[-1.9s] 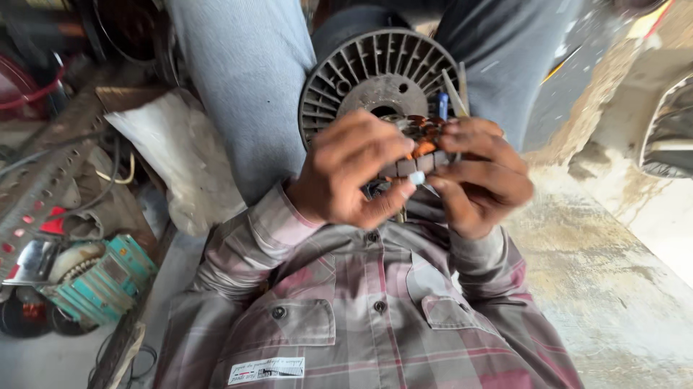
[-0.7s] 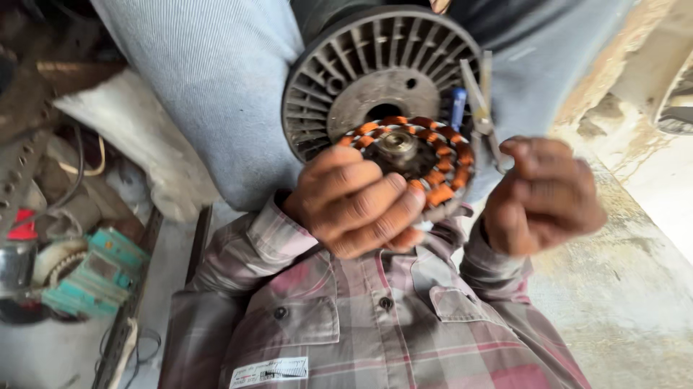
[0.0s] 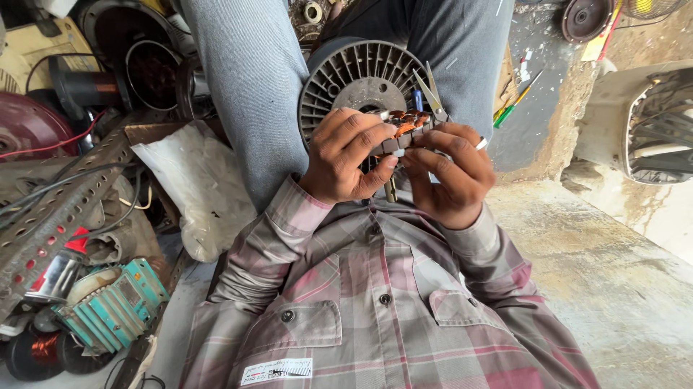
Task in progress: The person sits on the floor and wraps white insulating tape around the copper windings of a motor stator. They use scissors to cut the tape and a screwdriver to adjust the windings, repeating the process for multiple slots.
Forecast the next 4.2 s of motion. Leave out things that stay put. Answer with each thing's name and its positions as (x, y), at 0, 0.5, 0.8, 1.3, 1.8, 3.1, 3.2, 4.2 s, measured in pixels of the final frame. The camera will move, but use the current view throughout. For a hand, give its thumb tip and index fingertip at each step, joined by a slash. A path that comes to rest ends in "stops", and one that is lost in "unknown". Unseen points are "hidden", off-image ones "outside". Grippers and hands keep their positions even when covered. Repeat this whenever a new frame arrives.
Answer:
motor stator with copper windings: (396, 132) (387, 130) (384, 135) (384, 136) (385, 127) (382, 115) stops
blue-handled screwdriver: (419, 106) (419, 106) (419, 106) (419, 106) (419, 106) (419, 106) (419, 106) (517, 107)
small white insulation strip: (397, 153) (403, 159) (405, 167) (409, 168) (407, 162) hidden hidden hidden
left hand: (397, 155)/(391, 124) (402, 165)/(394, 135) (404, 174)/(401, 147) (398, 174)/(403, 149) (403, 174)/(387, 143) (375, 125)/(375, 108) (380, 127)/(376, 111) (382, 136)/(379, 110)
right hand: (404, 151)/(412, 149) (412, 156)/(419, 150) (414, 167)/(430, 159) (411, 172)/(430, 161) (421, 162)/(432, 150) (419, 150)/(433, 123) (421, 151)/(433, 129) (449, 110)/(477, 102)

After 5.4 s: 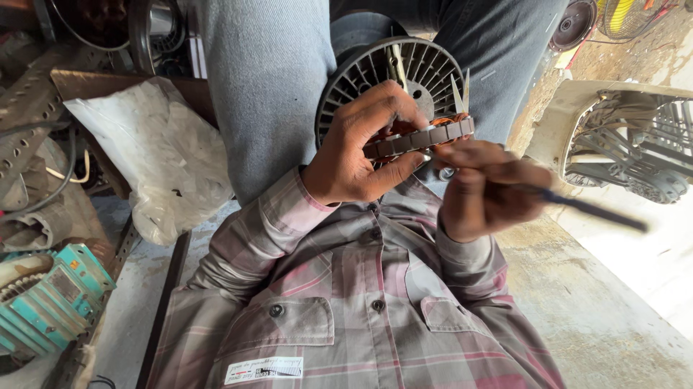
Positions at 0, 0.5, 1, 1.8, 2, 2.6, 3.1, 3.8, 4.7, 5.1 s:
motor stator with copper windings: (417, 138) (419, 139) (417, 138) (419, 132) (420, 131) (437, 138) (421, 134) stops
blue-handled screwdriver: (545, 196) (544, 178) (532, 169) (474, 120) (441, 110) stops
small white insulation strip: hidden hidden hidden hidden hidden (440, 174) (442, 148) (435, 152) (432, 153) hidden
left hand: (419, 157)/(419, 129) (435, 155)/(418, 122) (439, 158)/(413, 127) (430, 109)/(422, 110) (439, 104)/(437, 110) (436, 179)/(429, 178) (421, 151)/(420, 125) (426, 157)/(418, 140) (419, 157)/(410, 139) (427, 152)/(403, 139)
right hand: (470, 160)/(498, 159) (470, 148)/(497, 145) (464, 147)/(491, 142) (448, 158)/(456, 154) (434, 169)/(443, 166) (433, 179)/(442, 187) (454, 144)/(459, 145) (443, 147)/(441, 146) (440, 151)/(440, 147) (455, 152)/(444, 146)

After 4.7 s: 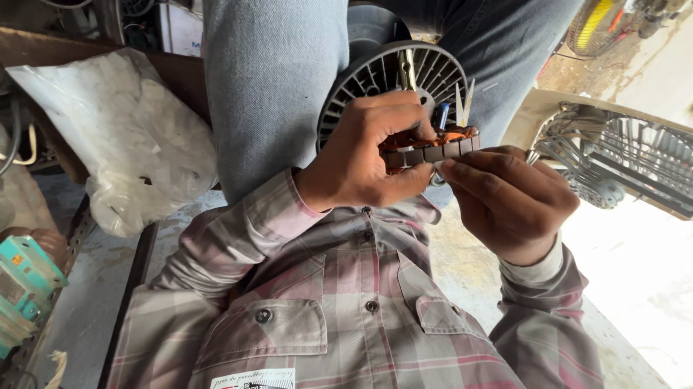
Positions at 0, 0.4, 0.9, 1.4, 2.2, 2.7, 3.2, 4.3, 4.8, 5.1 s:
small white insulation strip: (439, 165) hidden hidden hidden hidden (477, 163) (479, 159) (442, 160) stops
left hand: (426, 168)/(418, 149) (433, 164)/(412, 149) (435, 165)/(416, 149) (434, 167)/(420, 154) (428, 164)/(417, 146) (429, 167)/(427, 145) (424, 169)/(425, 146) (424, 162)/(428, 137) stops
right hand: (445, 164)/(448, 160) (461, 166)/(453, 160) (461, 163)/(452, 159) (466, 164)/(455, 158) (445, 161)/(450, 156) (488, 175)/(492, 166) (472, 164)/(481, 164) (461, 166)/(453, 158) (456, 168)/(449, 155) (450, 162)/(461, 156)

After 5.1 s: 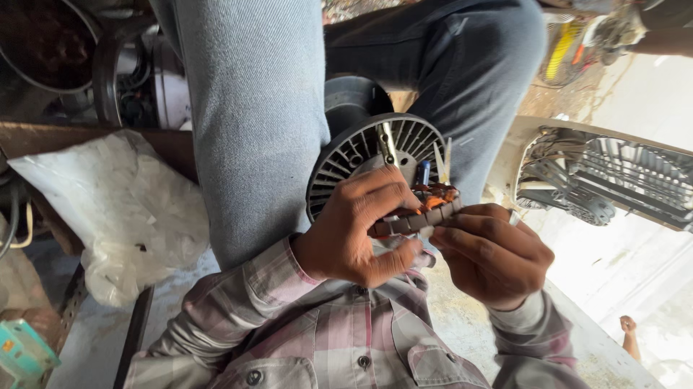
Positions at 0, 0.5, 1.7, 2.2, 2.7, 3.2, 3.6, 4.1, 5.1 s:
motor stator with copper windings: (413, 214) (410, 206) (399, 211) stops
small white insulation strip: hidden hidden hidden (398, 263) (413, 311) (424, 338) (420, 332) (430, 337) (428, 320)
left hand: (411, 243)/(409, 214) (426, 233)/(418, 209) (338, 284)/(355, 231) (387, 311)/(371, 298) (422, 326)/(410, 320) (440, 359)/(429, 345) (427, 344)/(421, 336) (431, 349)/(421, 340) (433, 333)/(423, 322)
right hand: (433, 229)/(443, 225) (444, 252)/(461, 237) (350, 239)/(341, 227) (406, 266)/(402, 262) (425, 302)/(415, 294) (430, 328)/(422, 318) (410, 328)/(413, 318) (429, 333)/(438, 332) (429, 319)/(431, 305)

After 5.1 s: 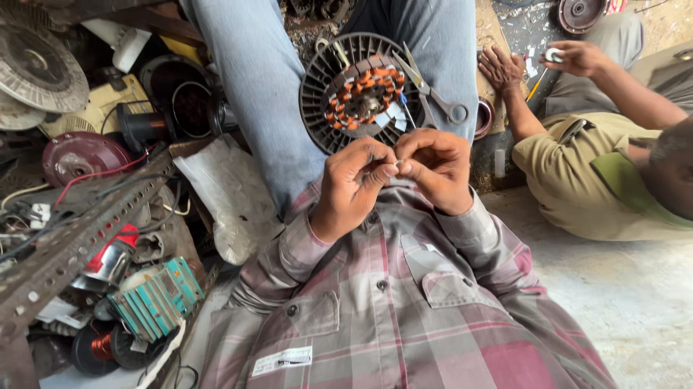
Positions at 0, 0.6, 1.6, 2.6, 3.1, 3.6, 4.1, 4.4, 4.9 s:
motor stator with copper windings: (363, 94) (373, 88) (379, 90) stops
small white insulation strip: (397, 163) (392, 85) (379, 88) (390, 84) (389, 84) (383, 86) (384, 89) (393, 85) (380, 87)
left hand: (397, 166)/(388, 162) (375, 86)/(358, 62) (378, 88)/(361, 59) (382, 85)/(362, 86) (382, 83)/(363, 83) (382, 84)/(363, 84) (381, 89)/(366, 90) (380, 87)/(362, 83) (381, 86)/(365, 82)
right hand: (403, 166)/(404, 156) (406, 85)/(406, 78) (400, 81)/(384, 77) (398, 82)/(396, 73) (395, 84)/(393, 76) (397, 84)/(386, 73) (397, 87)/(388, 77) (405, 80)/(400, 72) (393, 87)/(385, 79)

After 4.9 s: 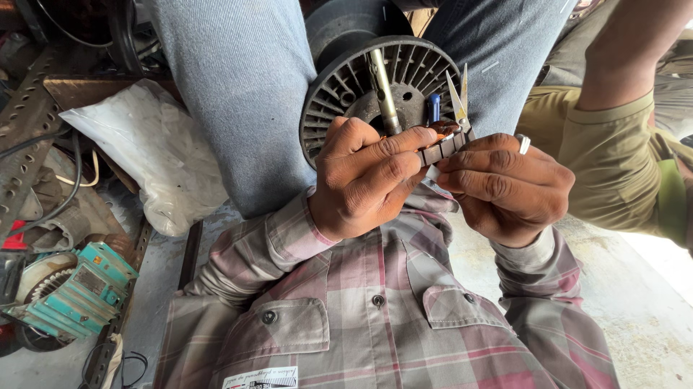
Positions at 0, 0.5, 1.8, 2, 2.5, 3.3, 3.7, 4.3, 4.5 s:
motor stator with copper windings: (424, 148) (418, 149) (412, 149) (409, 151) (405, 142) (400, 141) stops
left hand: (433, 163)/(418, 163) (402, 172)/(409, 166) (407, 176)/(417, 167) (415, 178)/(414, 143) (441, 170)/(388, 131) (430, 170)/(414, 145) (430, 155)/(388, 119) (429, 155)/(390, 123) (431, 157)/(407, 132)
right hand: (450, 172)/(448, 170) (441, 169)/(442, 166) (434, 167)/(432, 162) (432, 178)/(439, 166) (453, 195)/(483, 172) (443, 184)/(467, 179) (445, 187)/(468, 175) (446, 181)/(451, 154) (443, 179)/(450, 154)

